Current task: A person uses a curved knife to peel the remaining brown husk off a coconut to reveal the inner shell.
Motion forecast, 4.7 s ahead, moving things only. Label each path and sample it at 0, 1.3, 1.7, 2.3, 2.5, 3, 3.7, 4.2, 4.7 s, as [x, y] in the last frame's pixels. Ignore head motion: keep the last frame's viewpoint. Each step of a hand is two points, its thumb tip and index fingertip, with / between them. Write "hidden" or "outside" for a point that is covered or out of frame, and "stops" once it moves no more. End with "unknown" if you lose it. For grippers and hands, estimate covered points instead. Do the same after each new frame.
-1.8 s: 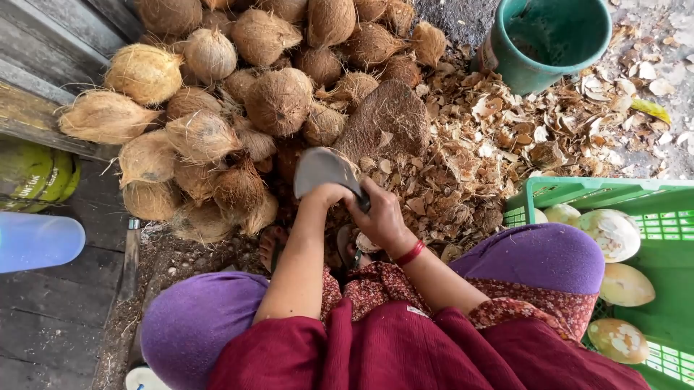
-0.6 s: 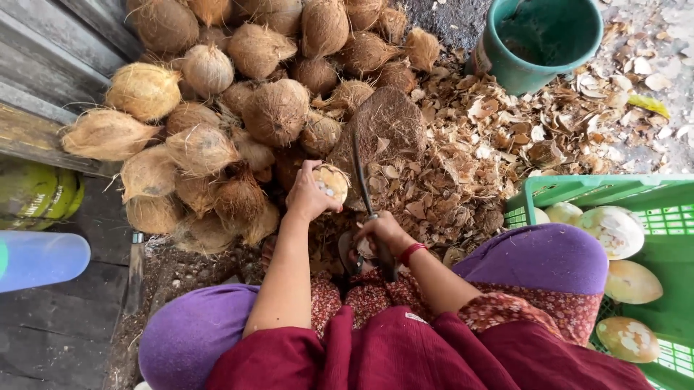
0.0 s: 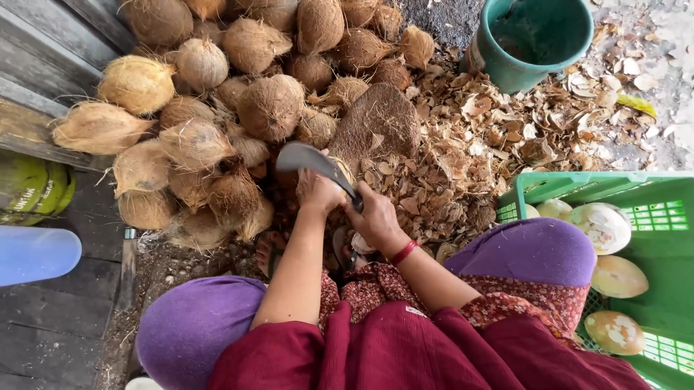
curved knife: [323, 166] [357, 181] [347, 166] [342, 162] [343, 159] [329, 167] [346, 142] [364, 157] [373, 179]
left hand: [344, 202]/[326, 156] [345, 204]/[319, 161] [347, 201]/[320, 161] [350, 200]/[324, 157] [347, 189]/[328, 152] [346, 182]/[322, 158] [352, 201]/[335, 157] [350, 200]/[335, 156] [345, 205]/[332, 154]
right hand: [343, 205]/[355, 199] [352, 231]/[358, 222] [352, 224]/[359, 220] [349, 225]/[356, 217] [354, 221]/[363, 215] [352, 219]/[357, 207] [347, 210]/[353, 203] [359, 218]/[367, 215] [372, 220]/[378, 224]

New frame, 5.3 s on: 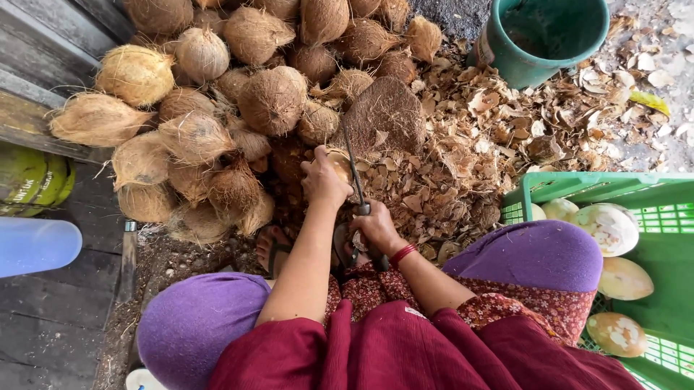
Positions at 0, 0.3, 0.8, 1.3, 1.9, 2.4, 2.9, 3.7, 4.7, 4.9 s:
curved knife: [355, 170] [355, 177] [363, 165] [341, 139] [328, 138] [365, 170] [355, 164] [351, 149] [364, 125] [352, 165]
left hand: [351, 189]/[325, 149] [349, 192]/[320, 153] [349, 197]/[324, 153] [344, 199]/[325, 152] [346, 195]/[326, 153] [340, 200]/[329, 147] [347, 190]/[326, 148] [346, 191]/[329, 151] [341, 196]/[326, 153] [339, 196]/[325, 153]
right hand: [351, 224]/[355, 216] [353, 227]/[359, 217] [359, 229]/[366, 220] [346, 214]/[355, 204] [340, 216]/[351, 203] [366, 220]/[374, 222] [351, 226]/[358, 219] [347, 196]/[360, 188] [343, 190]/[357, 183] [351, 226]/[364, 220]

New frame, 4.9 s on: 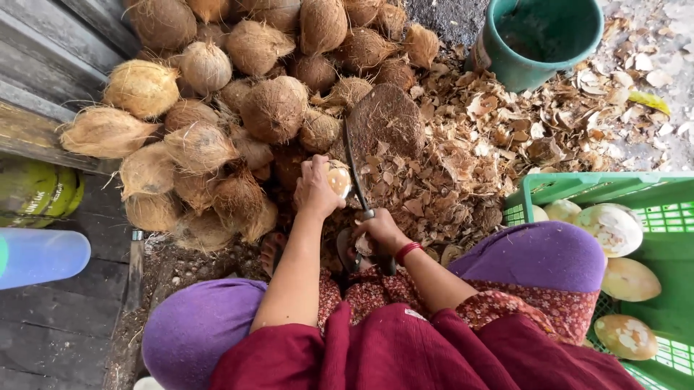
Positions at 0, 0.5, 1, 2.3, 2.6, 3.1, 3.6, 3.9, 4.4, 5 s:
curved knife: [354, 173] [357, 179] [353, 161] [361, 162] [375, 144] [360, 128] [364, 143] [372, 177] [395, 154] [362, 179]
partly peeled pale coconut: [334, 180] [334, 178] [331, 175] [341, 173] [344, 170] [344, 174] [341, 172] [341, 171] [342, 171] [347, 168]
left hand: [341, 204]/[327, 162] [343, 201]/[323, 160] [346, 195]/[319, 156] [348, 194]/[339, 152] [356, 191]/[338, 150] [355, 191]/[336, 154] [348, 185]/[338, 152] [352, 191]/[334, 153] [352, 192]/[337, 152] [351, 190]/[341, 149]
right hand: [353, 234]/[366, 228] [351, 231]/[357, 232] [352, 224]/[358, 218] [362, 225]/[372, 223] [360, 201]/[367, 200] [365, 206]/[375, 198] [359, 215]/[366, 211] [364, 234]/[370, 234] [363, 201]/[373, 205] [360, 239]/[363, 241]

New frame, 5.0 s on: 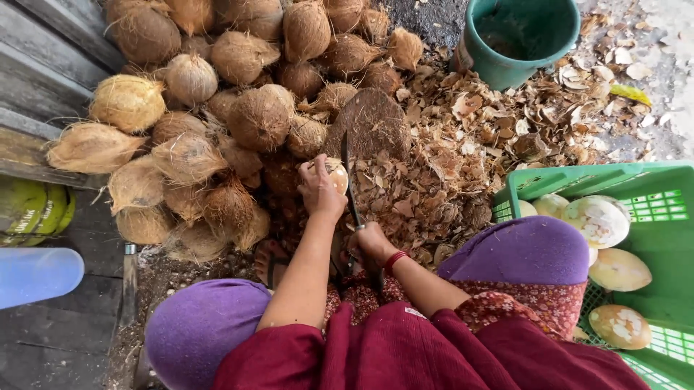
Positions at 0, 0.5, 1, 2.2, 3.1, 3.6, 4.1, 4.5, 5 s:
curved knife: [349, 186] [374, 165] [381, 159] [357, 192] [381, 170] [402, 149] [408, 148] [376, 182] [356, 190]
partly peeled pale coconut: [333, 177] [336, 175] [338, 177] [341, 177] [338, 178] [338, 176] [335, 176] [332, 188] [328, 192]
left hand: [338, 198]/[326, 159] [334, 196]/[327, 158] [340, 192]/[329, 158] [344, 192]/[332, 160] [336, 197]/[329, 163] [337, 192]/[330, 159] [338, 188]/[328, 161] [327, 209]/[329, 164] [331, 221]/[325, 172]
right hand: [352, 245]/[354, 248] [351, 219]/[360, 215] [351, 217]/[358, 215] [356, 245]/[361, 248] [353, 212]/[362, 210] [361, 191]/[371, 197] [381, 199]/[387, 196] [351, 229]/[356, 230] [343, 243]/[347, 238]

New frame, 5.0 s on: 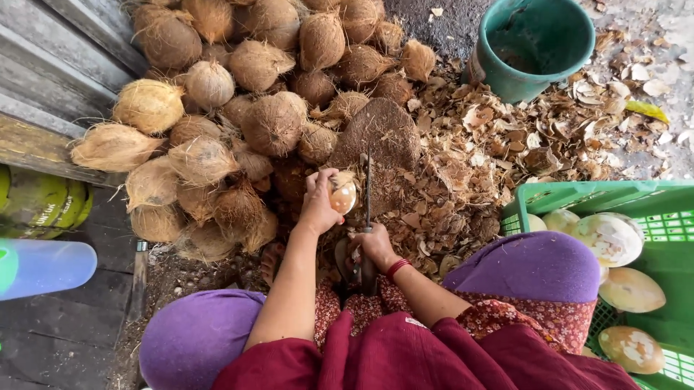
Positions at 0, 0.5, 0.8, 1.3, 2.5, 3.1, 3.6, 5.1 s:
curved knife: [367, 193] [403, 132] [372, 194] [375, 198] [383, 160] [391, 127] [386, 147] [373, 186]
partly peeled pale coconut: [339, 194] [357, 183] [358, 185] [360, 183] [361, 179] [360, 176] [361, 178] [344, 184]
left hand: [340, 222]/[337, 173] [351, 202]/[356, 170] [351, 200]/[355, 168] [354, 202]/[358, 169] [368, 179]/[360, 164] [356, 195]/[351, 157] [363, 198]/[353, 161] [357, 207]/[335, 167]
right hand: [351, 245]/[355, 240] [377, 198]/[386, 193] [363, 249]/[367, 252] [366, 251]/[370, 251] [380, 217]/[387, 216] [381, 195]/[385, 191] [379, 214]/[387, 209] [376, 234]/[380, 233]

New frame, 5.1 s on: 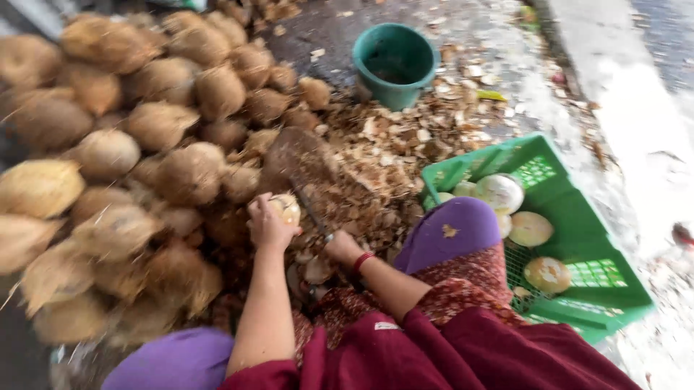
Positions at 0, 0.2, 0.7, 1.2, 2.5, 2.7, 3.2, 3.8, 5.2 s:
curved knife: [311, 210] [320, 153] [302, 176] [323, 185] [319, 200] [275, 176] [288, 171] [316, 202] [289, 176]
partly peeled pale coconut: [282, 211] [297, 201] [293, 207] [295, 208] [281, 212] stops
left hand: [299, 231]/[270, 197] [310, 217]/[287, 184] [304, 224]/[285, 189] [305, 224]/[288, 192] [294, 232]/[275, 190] [294, 230]/[274, 191] [293, 231]/[272, 192] [296, 232]/[278, 196] [299, 227]/[275, 189]
right hand: [323, 254]/[327, 253] [324, 219]/[330, 213] [314, 235]/[319, 219] [327, 242]/[332, 236] [329, 255]/[332, 241] [285, 239]/[294, 230] [296, 233]/[305, 226] [321, 249]/[327, 248] [303, 234]/[311, 227]

